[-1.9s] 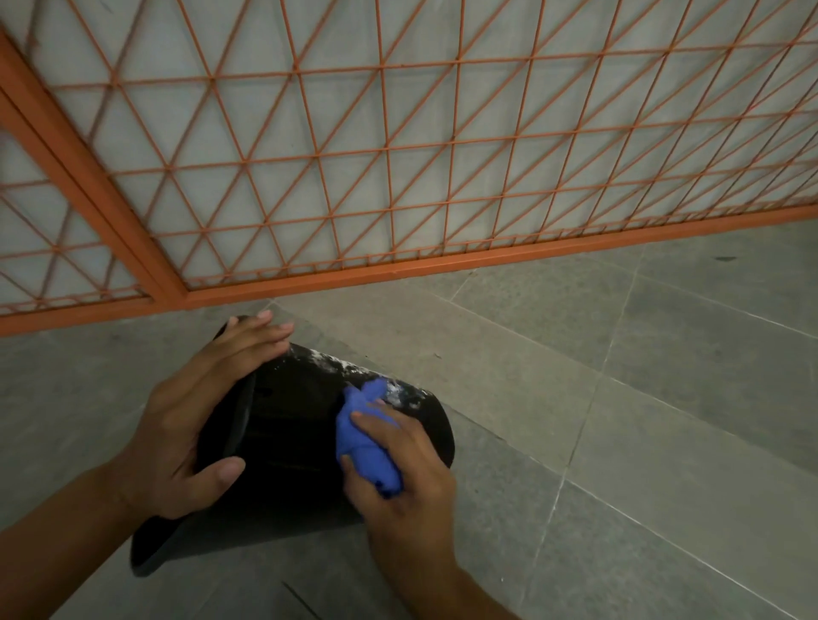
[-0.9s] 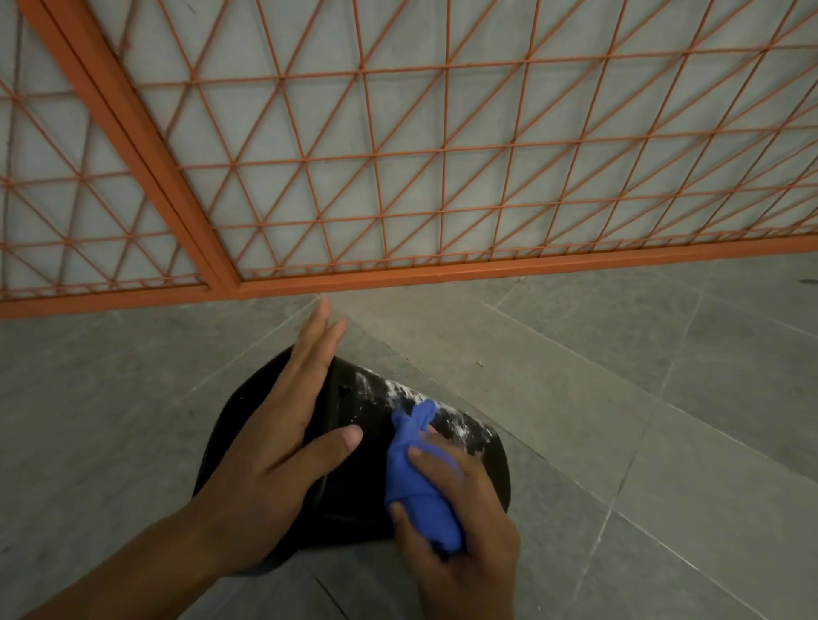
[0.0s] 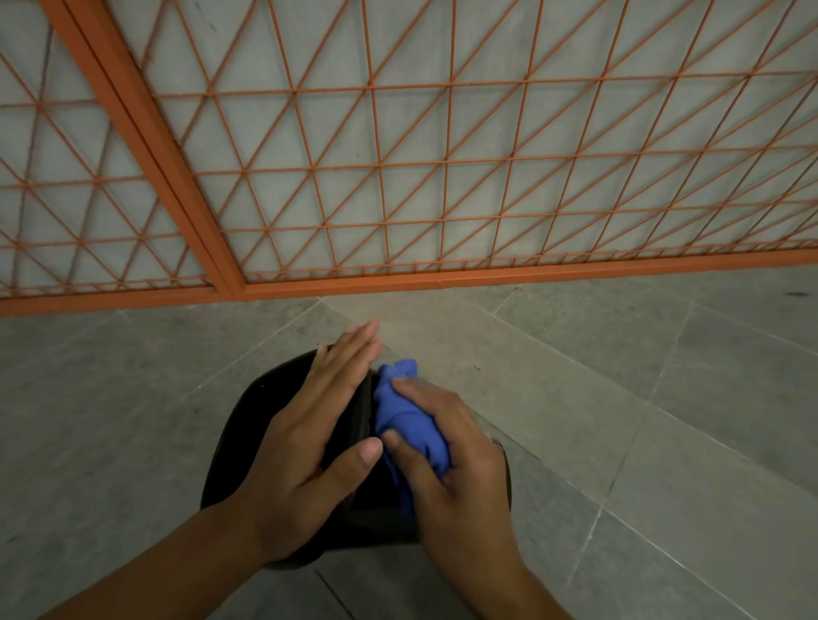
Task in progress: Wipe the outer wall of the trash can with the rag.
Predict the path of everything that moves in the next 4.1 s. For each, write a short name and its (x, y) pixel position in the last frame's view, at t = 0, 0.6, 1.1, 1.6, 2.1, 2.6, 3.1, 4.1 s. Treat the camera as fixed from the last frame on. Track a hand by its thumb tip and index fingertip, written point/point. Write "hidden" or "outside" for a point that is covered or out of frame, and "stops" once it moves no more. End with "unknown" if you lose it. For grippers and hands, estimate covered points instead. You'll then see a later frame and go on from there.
blue rag: (408, 424) (414, 426) (401, 402) (438, 434) (417, 438) (445, 413) (457, 422) (457, 461)
left hand: (383, 414)/(373, 331) (381, 418)/(373, 333) (373, 404)/(366, 325) (368, 413)/(368, 329) (364, 400)/(365, 322) (355, 376)/(363, 307) (358, 373)/(367, 307) (345, 389)/(356, 317)
right hand: (387, 428)/(387, 381) (388, 419)/(384, 382) (391, 391)/(384, 363) (421, 431)/(413, 393) (402, 434)/(400, 398) (431, 406)/(432, 376) (442, 419)/(445, 389) (442, 449)/(440, 419)

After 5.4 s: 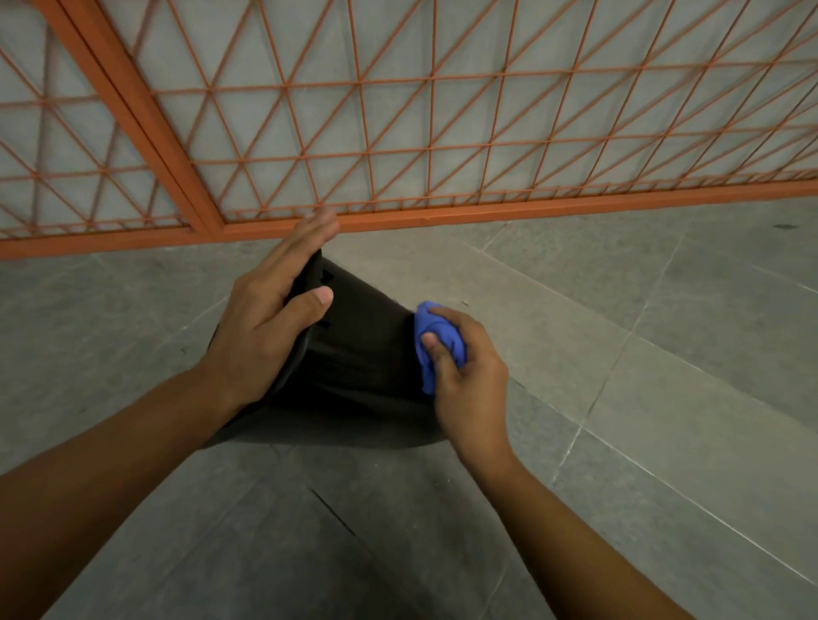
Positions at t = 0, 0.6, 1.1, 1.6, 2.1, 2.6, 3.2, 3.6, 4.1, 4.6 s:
black plastic trash can: (335, 358) (335, 364) (343, 363) (346, 361) (340, 362) (337, 364) (334, 363) (330, 365) (331, 377) (331, 374)
blue rag: (437, 343) (470, 367) (473, 377) (463, 362) (432, 337) (448, 342) (407, 314) (396, 314) (422, 328) (387, 329)
left hand: (327, 286)/(338, 221) (311, 303)/(323, 233) (326, 304)/(337, 235) (332, 309)/(346, 237) (335, 310)/(334, 242) (333, 315)/(333, 243) (341, 309)/(343, 242) (327, 312)/(332, 245) (346, 341)/(348, 263) (347, 340)/(350, 256)
right hand: (428, 334)/(428, 308) (455, 357)/(457, 336) (456, 364)/(456, 342) (454, 352)/(451, 335) (426, 327)/(423, 307) (435, 328)/(430, 310) (396, 294)/(390, 277) (381, 291)/(376, 277) (404, 306)/(398, 294) (367, 310)/(365, 284)

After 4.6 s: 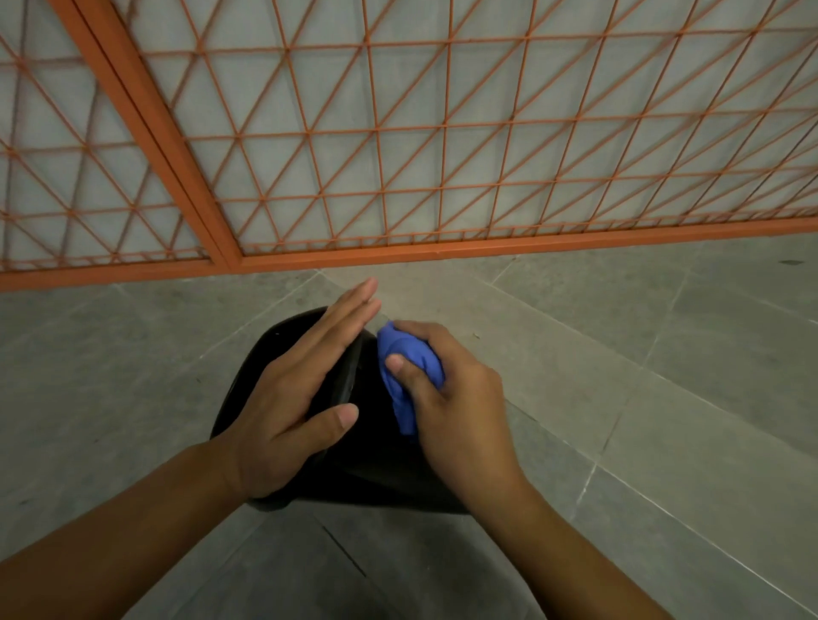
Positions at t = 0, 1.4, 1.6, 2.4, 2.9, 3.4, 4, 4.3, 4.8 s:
black plastic trash can: (355, 414) (371, 415) (375, 416) (364, 418) (377, 414) (377, 420) (370, 417) (368, 414) (377, 413)
blue rag: (408, 368) (500, 420) (495, 414) (513, 448) (493, 466) (462, 456) (441, 427) (436, 424) (454, 413)
left hand: (374, 382)/(373, 298) (360, 370)/(360, 291) (369, 368)/(368, 293) (384, 468)/(372, 337) (426, 423)/(386, 319) (443, 447)/(408, 335) (435, 433)/(402, 326) (439, 434)/(409, 326) (445, 455)/(422, 337)
right hand: (389, 350)/(387, 325) (495, 395)/(486, 386) (491, 389)/(482, 381) (524, 415)/(506, 414) (486, 455)/(492, 431) (458, 447)/(457, 402) (436, 423)/(430, 383) (430, 419)/(423, 382) (448, 407)/(439, 376)

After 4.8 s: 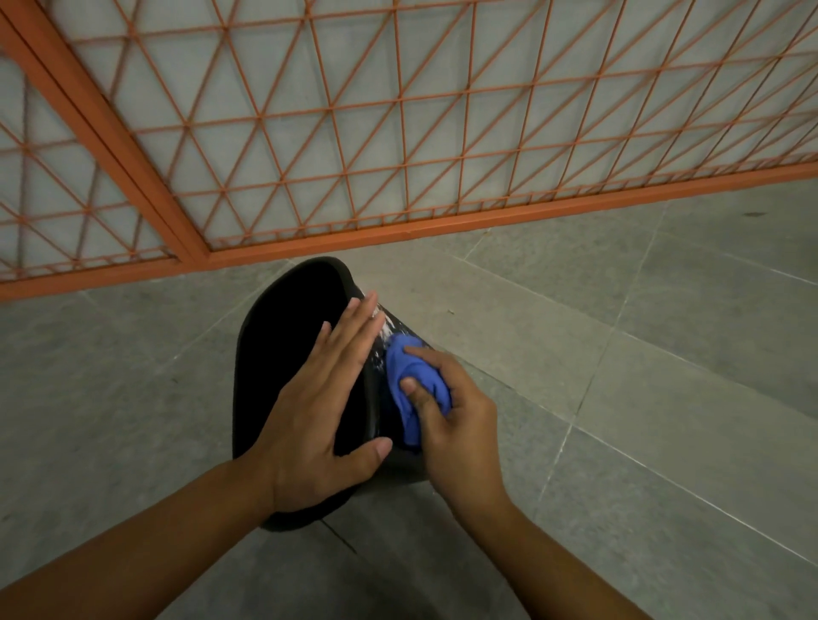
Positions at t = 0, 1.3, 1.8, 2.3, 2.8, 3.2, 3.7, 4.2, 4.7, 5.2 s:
blue rag: (415, 385) (394, 404) (412, 384) (403, 396) (392, 368) (402, 355) (394, 361) (391, 363) (418, 407) (392, 384)
left hand: (406, 425)/(380, 313) (395, 409)/(369, 302) (390, 421)/(372, 313) (392, 416)/(367, 314) (391, 397)/(368, 306) (399, 399)/(370, 302) (388, 411)/(372, 304) (387, 393)/(358, 300) (381, 407)/(359, 308) (390, 397)/(367, 307)
right hand: (408, 379)/(400, 351) (378, 391)/(370, 362) (398, 378)/(389, 354) (380, 386)/(382, 349) (374, 364)/(378, 332) (385, 351)/(389, 323) (374, 357)/(372, 327) (381, 358)/(375, 327) (394, 401)/(396, 370) (374, 377)/(374, 344)

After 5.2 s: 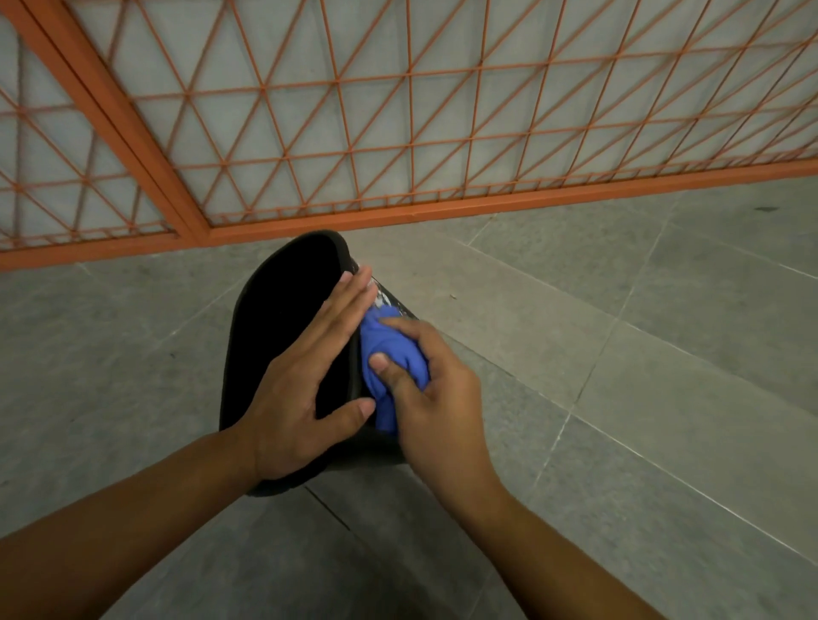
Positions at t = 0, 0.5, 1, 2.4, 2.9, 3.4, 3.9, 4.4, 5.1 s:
blue rag: (391, 363) (392, 333) (413, 381) (430, 463) (425, 421) (418, 399) (439, 389) (447, 404) (441, 391)
left hand: (389, 376)/(368, 284) (387, 378)/(366, 282) (367, 383)/(360, 284) (379, 371)/(379, 276) (370, 371)/(367, 279) (370, 377)/(365, 287) (374, 380)/(361, 287) (370, 385)/(359, 289) (356, 371)/(348, 284)
right hand: (373, 355)/(374, 323) (385, 334)/(386, 305) (397, 378)/(398, 348) (424, 443)/(435, 418) (407, 416)/(419, 382) (406, 399)/(410, 365) (426, 385)/(430, 361) (433, 395)/(437, 373) (434, 382)/(439, 361)

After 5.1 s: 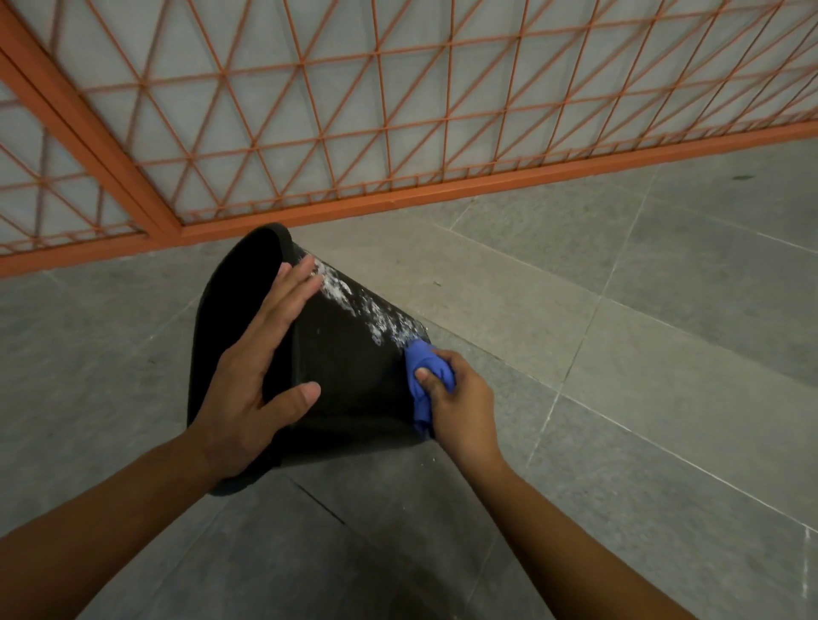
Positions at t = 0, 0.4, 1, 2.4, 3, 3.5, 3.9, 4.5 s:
black plastic trash can: (302, 360) (302, 360) (307, 351) (307, 344) (312, 344) (308, 339) (300, 338) (299, 340)
blue rag: (428, 380) (433, 380) (434, 406) (435, 397) (449, 373) (405, 383) (375, 367) (351, 317)
left hand: (334, 366)/(322, 276) (332, 368)/(322, 280) (341, 359)/(332, 273) (344, 347)/(331, 262) (343, 349)/(332, 260) (352, 353)/(339, 263) (348, 349)/(334, 256) (345, 347)/(330, 257)
right hand: (420, 371)/(424, 349) (426, 371)/(431, 349) (422, 381)/(425, 360) (429, 368)/(429, 357) (440, 353)/(440, 347) (386, 372)/(387, 345) (356, 357)/(355, 328) (338, 313)/(339, 281)

